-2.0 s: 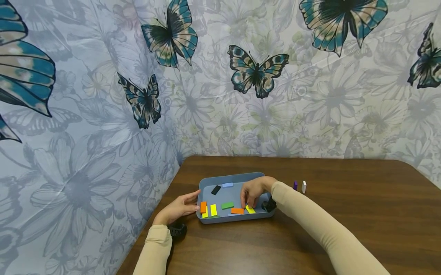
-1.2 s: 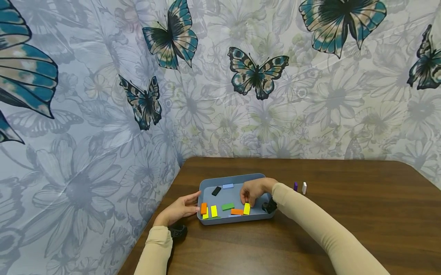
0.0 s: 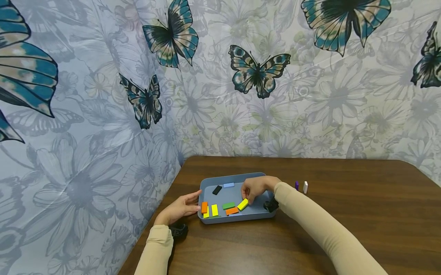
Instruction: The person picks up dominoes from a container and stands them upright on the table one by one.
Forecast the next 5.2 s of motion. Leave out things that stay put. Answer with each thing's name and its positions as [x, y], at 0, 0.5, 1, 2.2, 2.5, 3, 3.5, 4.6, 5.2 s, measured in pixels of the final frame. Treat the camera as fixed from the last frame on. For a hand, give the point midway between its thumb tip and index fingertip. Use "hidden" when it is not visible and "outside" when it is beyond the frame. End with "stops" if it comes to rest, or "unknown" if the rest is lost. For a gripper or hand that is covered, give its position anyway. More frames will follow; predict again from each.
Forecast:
yellow domino: [243, 205] [242, 200] [246, 191] [263, 184] [273, 180] [289, 171] [307, 171] [318, 177] [317, 182]
right hand: [247, 204] [246, 199] [248, 191] [265, 181] [273, 176] [291, 167] [306, 165] [317, 173] [317, 179]

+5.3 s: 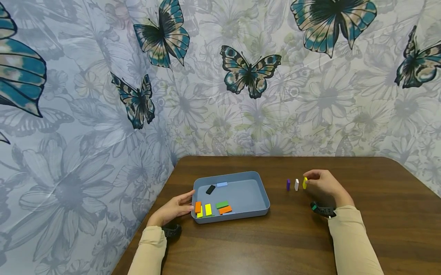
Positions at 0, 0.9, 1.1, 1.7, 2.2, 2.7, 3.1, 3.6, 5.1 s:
right hand: [306, 180] [305, 183] [305, 183] [304, 182] [305, 183] [305, 175] [301, 170] [286, 170] [226, 188]

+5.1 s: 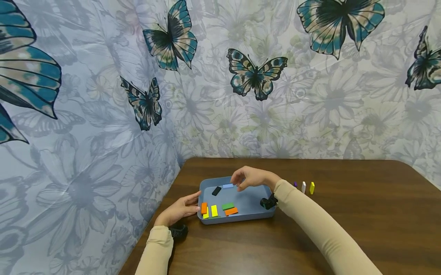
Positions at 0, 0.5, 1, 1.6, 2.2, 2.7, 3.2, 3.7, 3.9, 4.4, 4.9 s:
right hand: [234, 189] [231, 200] [230, 203] [229, 208] [230, 205] stops

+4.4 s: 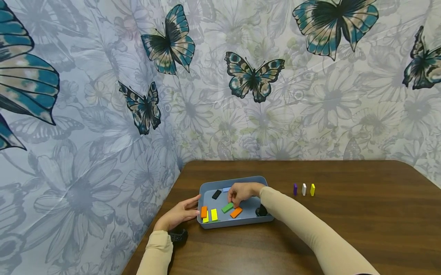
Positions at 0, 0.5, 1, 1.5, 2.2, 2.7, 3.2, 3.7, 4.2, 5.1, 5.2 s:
green domino: [228, 207] [230, 207] [231, 203] [233, 196] [244, 186] [263, 182] [284, 177] [307, 175] [315, 180] [318, 188] [318, 189]
right hand: [232, 208] [234, 206] [233, 201] [234, 194] [246, 183] [266, 177] [287, 172] [311, 171] [319, 175] [319, 184] [320, 185]

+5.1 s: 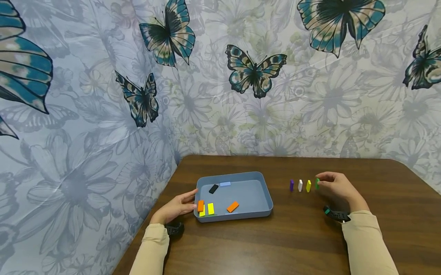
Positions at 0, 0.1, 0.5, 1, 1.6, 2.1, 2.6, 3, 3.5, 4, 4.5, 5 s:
right hand: [318, 181] [318, 182] [318, 185] [318, 186] [320, 181] [316, 173] [291, 166] [267, 168] [248, 168] [236, 172] [231, 179] [229, 185]

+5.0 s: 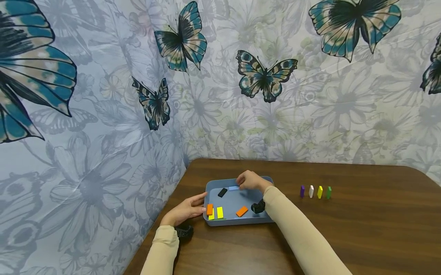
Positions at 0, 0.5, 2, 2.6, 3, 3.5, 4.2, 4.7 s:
light blue domino: [234, 188] [234, 189] [236, 192] [235, 193] [237, 194] [237, 193] [237, 190] [244, 187]

